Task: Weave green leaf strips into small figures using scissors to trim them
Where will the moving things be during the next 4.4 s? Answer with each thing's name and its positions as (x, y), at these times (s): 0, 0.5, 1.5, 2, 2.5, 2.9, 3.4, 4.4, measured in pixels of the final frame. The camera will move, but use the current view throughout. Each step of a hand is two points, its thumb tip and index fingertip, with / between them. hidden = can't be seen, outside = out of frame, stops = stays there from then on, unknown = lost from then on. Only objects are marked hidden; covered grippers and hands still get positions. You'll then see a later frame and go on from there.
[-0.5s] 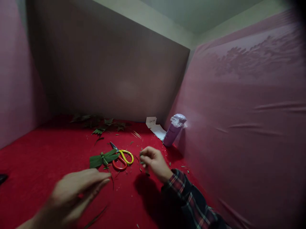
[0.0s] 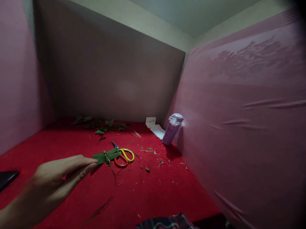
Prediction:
woven green leaf figure with broad wings: (106, 156) (106, 156) (109, 158) (114, 156) (117, 156) (116, 156) (115, 157) (109, 152)

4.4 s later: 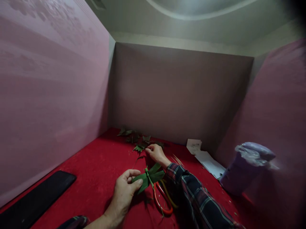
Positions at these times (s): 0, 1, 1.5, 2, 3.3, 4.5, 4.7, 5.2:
small spiky woven leaf figure: (139, 148) (143, 142) (143, 144) (143, 144) (154, 140) (145, 142) (144, 143) (143, 148)

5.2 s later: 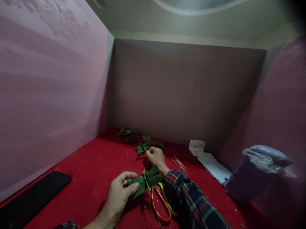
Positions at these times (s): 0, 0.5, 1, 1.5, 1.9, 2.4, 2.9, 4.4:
woven green leaf figure with broad wings: (145, 180) (145, 180) (143, 180) (149, 188) (161, 205) (166, 216) (168, 218) (166, 213)
left hand: (141, 183)/(136, 178) (140, 183)/(136, 178) (138, 184)/(135, 177) (143, 191)/(140, 180) (154, 206)/(150, 192) (160, 217)/(154, 199) (160, 222)/(159, 213) (148, 187)/(147, 195)
right hand: (148, 151)/(149, 152) (148, 150)/(148, 150) (150, 146)/(150, 147) (174, 177)/(169, 187) (174, 208)/(171, 213) (177, 215)/(175, 223) (180, 218)/(175, 217) (179, 220)/(180, 227)

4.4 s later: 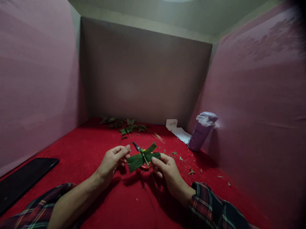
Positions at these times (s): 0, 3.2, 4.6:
left hand: (130, 146)/(130, 153) outside (144, 141)/(142, 142)
right hand: (152, 158)/(153, 163) (142, 189)/(124, 198) (145, 162)/(145, 165)

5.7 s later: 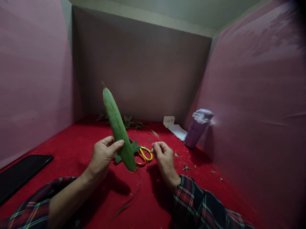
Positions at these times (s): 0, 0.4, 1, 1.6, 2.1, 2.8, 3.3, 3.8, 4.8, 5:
scissors with red and yellow handles: (142, 154) (142, 154) (146, 156) (159, 144) (148, 174) (146, 178) stops
long green bamboo leaf: (119, 130) (120, 131) (123, 136) (115, 133) (111, 129) stops
left hand: (125, 141)/(125, 141) (126, 142)/(125, 143) (127, 143)/(128, 144) (121, 138)/(120, 137) (116, 133)/(116, 135) stops
right hand: (154, 144)/(152, 148) (149, 157)/(147, 156) (155, 160)/(153, 156) (158, 151)/(157, 136) (146, 193)/(143, 173) (138, 188)/(140, 178) (142, 187)/(140, 176) (141, 186)/(140, 177) (143, 187)/(140, 177) (143, 188)/(140, 178)

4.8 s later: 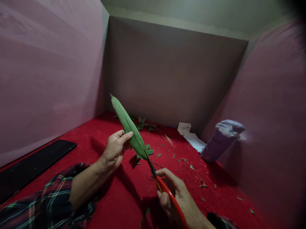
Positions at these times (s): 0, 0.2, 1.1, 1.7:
right hand: (161, 195)/(155, 182) (160, 195)/(154, 183) (157, 196)/(157, 180) (153, 194)/(156, 181)

